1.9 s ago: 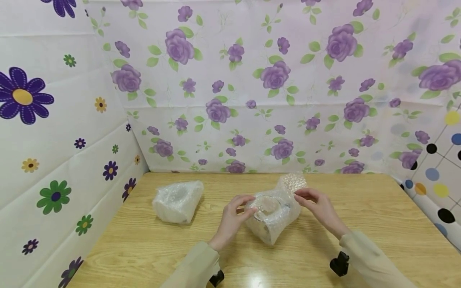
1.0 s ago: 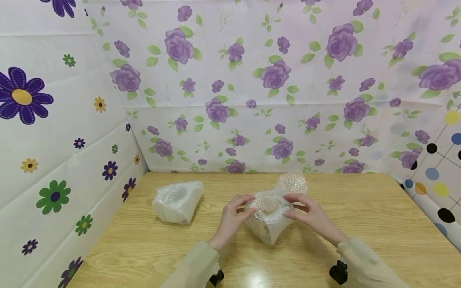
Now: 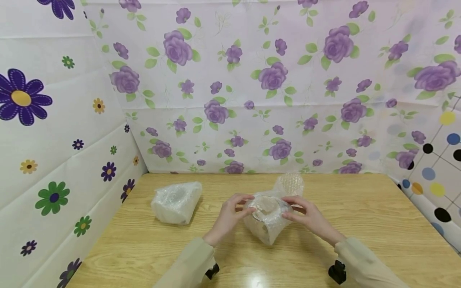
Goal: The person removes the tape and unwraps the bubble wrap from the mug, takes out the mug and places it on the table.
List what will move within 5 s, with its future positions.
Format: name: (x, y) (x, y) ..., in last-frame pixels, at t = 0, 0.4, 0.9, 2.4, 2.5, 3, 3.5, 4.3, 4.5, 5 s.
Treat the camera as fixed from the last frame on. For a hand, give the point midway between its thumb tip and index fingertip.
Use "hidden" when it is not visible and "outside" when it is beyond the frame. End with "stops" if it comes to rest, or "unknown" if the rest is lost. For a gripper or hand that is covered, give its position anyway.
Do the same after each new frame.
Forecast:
bubble wrap sheet: (272, 211) (272, 211) (271, 211) (265, 207) stops
left hand: (251, 201) (251, 200) (249, 198) (231, 188) (230, 190) (227, 194) (224, 196) (226, 193) (230, 191) (238, 189)

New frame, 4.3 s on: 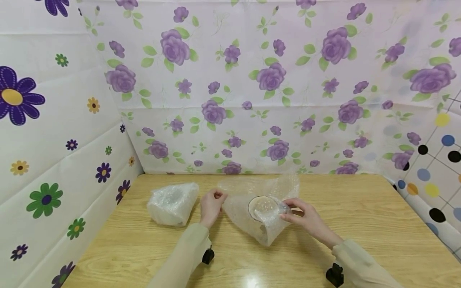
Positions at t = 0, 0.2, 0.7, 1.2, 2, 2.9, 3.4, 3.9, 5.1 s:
bubble wrap sheet: (261, 206) (261, 206) (261, 207) (261, 207) (261, 207) (262, 207) (263, 207) (264, 208) (274, 215)
left hand: (224, 194) (227, 192) (235, 190) (246, 193) (250, 203) stops
right hand: (278, 208) (278, 208) (278, 208) (277, 208) (278, 208) (279, 204) (283, 203) (293, 209) (310, 208)

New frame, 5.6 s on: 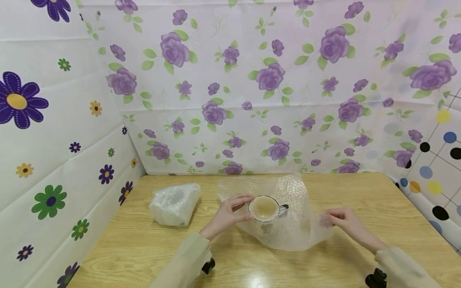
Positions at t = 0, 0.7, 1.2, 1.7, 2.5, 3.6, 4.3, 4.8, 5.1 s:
right hand: (317, 213) (322, 225) (322, 215) (320, 203) (303, 182) (272, 177) (271, 188) (268, 196) (267, 197)

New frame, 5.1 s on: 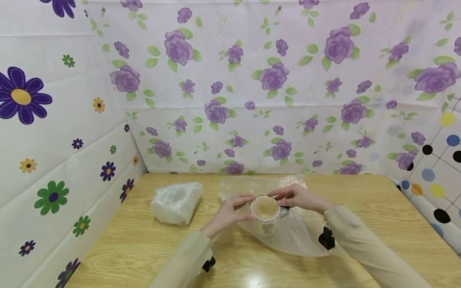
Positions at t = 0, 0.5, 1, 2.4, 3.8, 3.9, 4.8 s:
bubble wrap sheet: (279, 217) (279, 217) (279, 217) (278, 222) (275, 227) (275, 227) (272, 231)
left hand: (252, 205) (254, 203) (254, 204) (233, 209) (228, 224) (228, 228) (231, 236)

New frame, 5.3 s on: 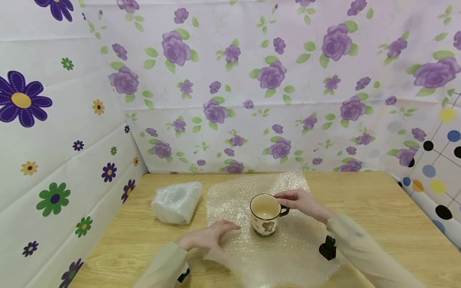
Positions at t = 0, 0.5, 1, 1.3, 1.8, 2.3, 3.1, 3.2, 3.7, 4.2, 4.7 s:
cream mug with bear print: (265, 215) (265, 215) (265, 215) (265, 215) (265, 215) (265, 215) (288, 206) (293, 204) (314, 196) (338, 186) (350, 188)
right hand: (272, 197) (274, 197) (276, 201) (278, 204) (278, 206) (278, 206) (302, 197) (306, 195) (328, 191) (353, 186) (365, 188)

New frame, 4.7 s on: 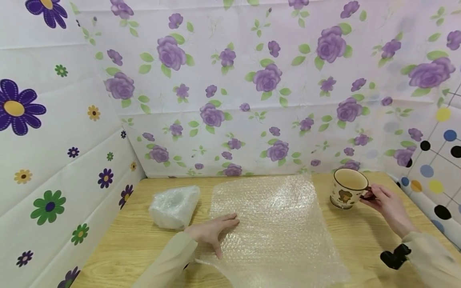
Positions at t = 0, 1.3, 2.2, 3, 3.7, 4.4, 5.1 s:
left hand: (229, 235) (228, 235) (228, 235) (229, 234) (229, 236) (221, 212) (196, 188)
right hand: (363, 189) (363, 192) (364, 188) (365, 174) (335, 170) (303, 162) (257, 167)

